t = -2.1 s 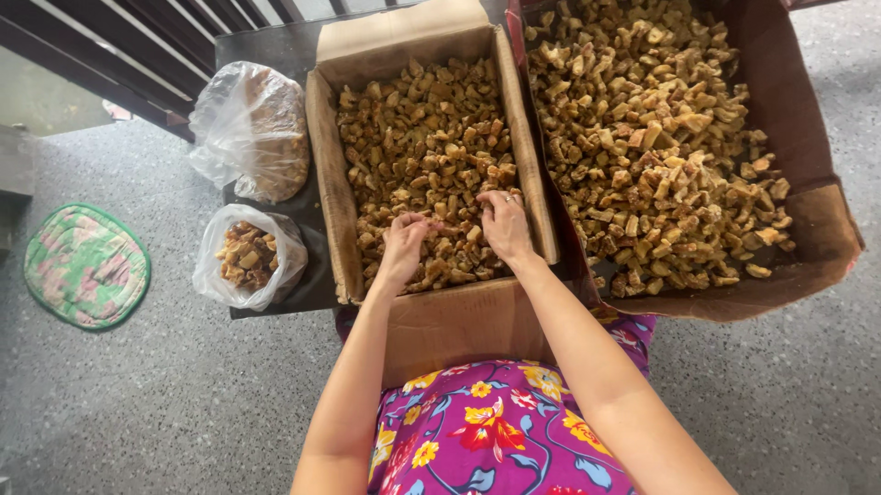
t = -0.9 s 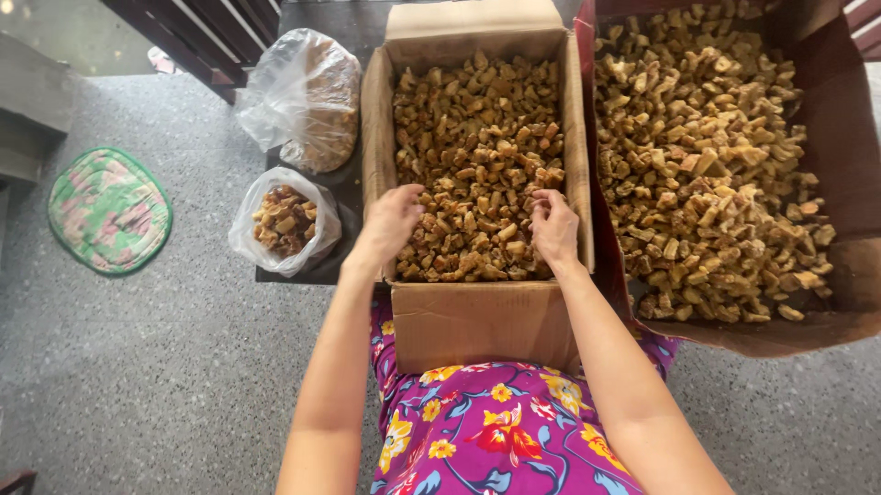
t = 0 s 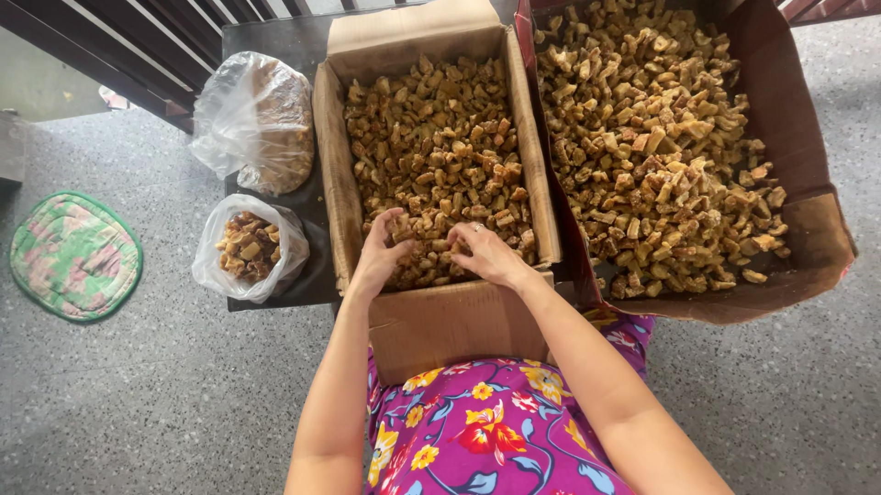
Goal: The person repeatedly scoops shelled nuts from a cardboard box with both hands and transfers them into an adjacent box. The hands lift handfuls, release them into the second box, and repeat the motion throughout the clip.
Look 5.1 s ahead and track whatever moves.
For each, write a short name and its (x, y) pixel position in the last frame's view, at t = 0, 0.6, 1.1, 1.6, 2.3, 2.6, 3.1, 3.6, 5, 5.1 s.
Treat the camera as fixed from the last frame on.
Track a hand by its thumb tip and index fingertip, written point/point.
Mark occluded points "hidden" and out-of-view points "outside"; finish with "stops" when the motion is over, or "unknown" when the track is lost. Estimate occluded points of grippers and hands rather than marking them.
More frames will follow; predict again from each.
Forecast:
handful of golden-brown nuts: hidden (468, 217) (479, 220) (473, 219) (493, 207) (491, 207) (486, 212) (485, 215) (510, 208) (540, 192)
few golden-brown nuts: hidden hidden hidden hidden hidden (405, 228) (449, 200) (425, 206) hidden hidden
left hand: (413, 242)/(402, 209) (454, 220)/(460, 195) (477, 180)/(491, 171) (425, 174)/(434, 165) (438, 229)/(437, 209) (389, 216)/(405, 207) (451, 205)/(458, 187) (410, 179)/(427, 171) (425, 243)/(416, 225) (431, 245)/(417, 223)
right hand: (453, 258)/(453, 241) (507, 183)/(459, 188) (509, 182)/(467, 183) (502, 184)/(472, 182) (523, 183)/(495, 168) (524, 181)/(491, 168) (518, 183)/(478, 175) (514, 182)/(475, 178) (536, 175)/(510, 179) (567, 157)/(540, 167)

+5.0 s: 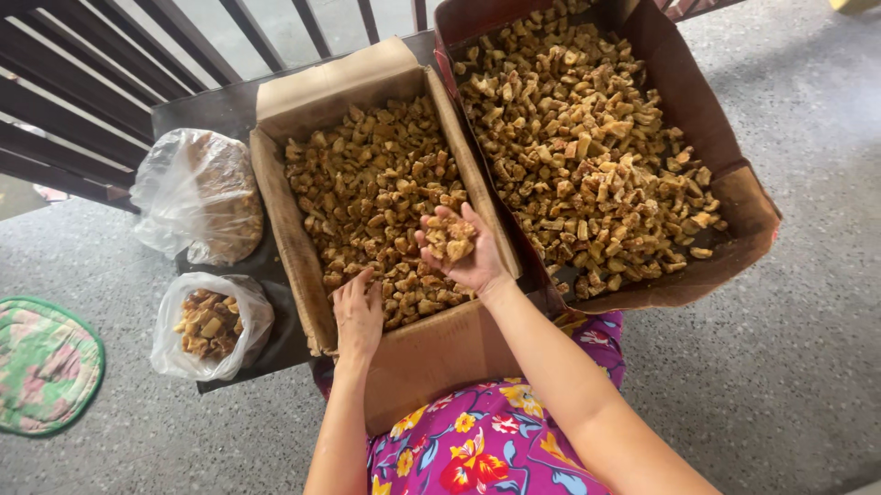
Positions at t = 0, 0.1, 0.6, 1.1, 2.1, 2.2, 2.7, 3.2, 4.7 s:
handful of golden-brown nuts: (450, 238) (474, 218) (570, 56) hidden hidden hidden hidden hidden hidden
left hand: (378, 286)/(367, 270) (385, 287)/(368, 268) (401, 291)/(376, 266) (415, 302)/(384, 272) (383, 279)/(377, 264) (371, 268)/(366, 253) (385, 182)/(363, 163) (390, 274)/(382, 245) (379, 279)/(379, 261)
right hand: (467, 203)/(443, 212) (492, 181)/(468, 195) (633, 18)/(626, 44) (424, 282)/(409, 251) (390, 261)/(386, 226) (398, 268)/(390, 264) (403, 188)/(406, 166) (414, 269)/(409, 235) (398, 278)/(391, 268)

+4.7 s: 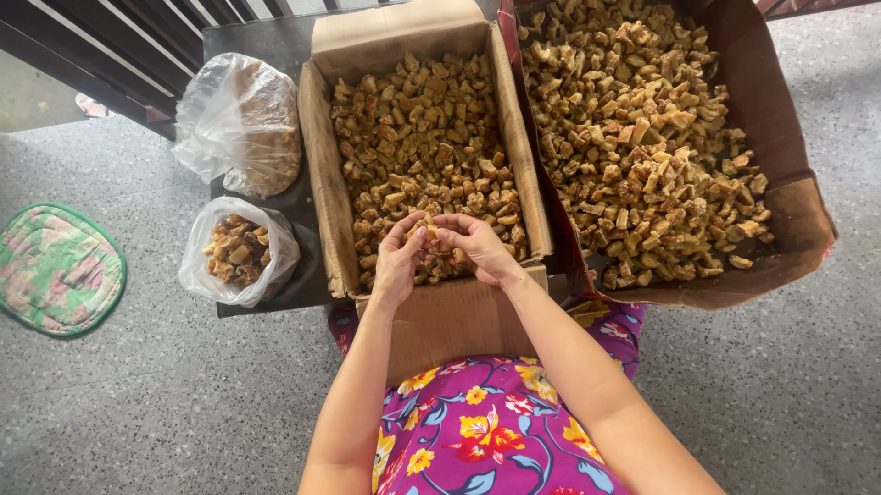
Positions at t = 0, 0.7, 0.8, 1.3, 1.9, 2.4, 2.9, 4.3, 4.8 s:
handful of golden-brown nuts: (431, 237) (440, 232) (440, 232) (438, 235) (459, 239) (478, 232) (452, 230) (472, 222) (474, 220)
left hand: (421, 229)/(422, 213) (426, 229)/(430, 225) (427, 229)/(430, 226) (428, 229)/(431, 222) (410, 220)/(419, 213) (466, 239)/(479, 215) (426, 214)/(437, 220) (463, 224)/(460, 210) (458, 215)/(456, 204)
right hand: (442, 232)/(434, 221) (443, 230)/(437, 221) (440, 233)/(437, 223) (442, 234)/(434, 229) (474, 206)/(453, 205) (486, 200)/(461, 197) (472, 207)/(452, 207) (504, 195)/(466, 194) (512, 191)/(466, 193)

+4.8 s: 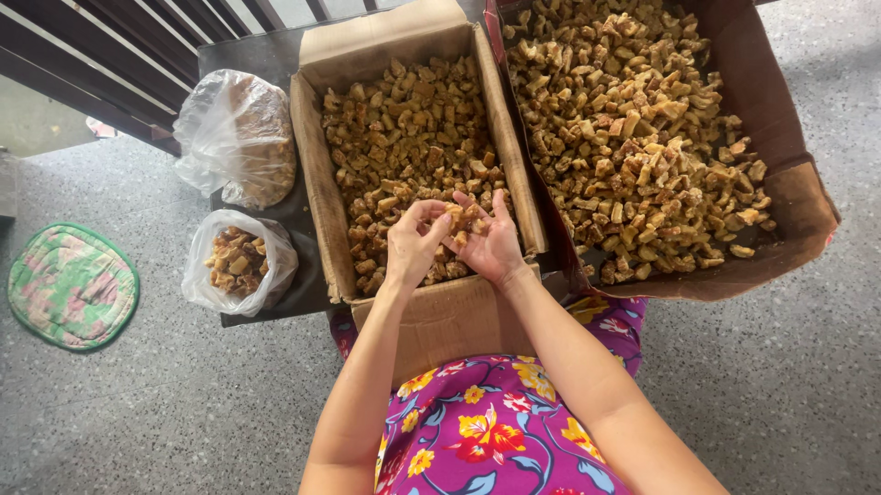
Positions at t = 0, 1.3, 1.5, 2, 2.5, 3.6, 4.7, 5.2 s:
handful of golden-brown nuts: (467, 221) (484, 215) (483, 217) (450, 222) (450, 218) (442, 219) (578, 174) (631, 32)
left hand: (449, 217)/(447, 206) (439, 252)/(435, 224) (432, 251)/(423, 232) (433, 208)/(436, 216) (422, 205)/(436, 194) (420, 189)/(417, 175) (396, 226)/(395, 221) (404, 229)/(400, 222)
right hand: (503, 191)/(458, 195) (514, 191)/(486, 186) (512, 190)/(485, 186) (470, 183)/(433, 190) (470, 192)/(437, 181) (460, 191)/(434, 196) (602, 149)/(581, 145) (663, 43)/(645, 58)

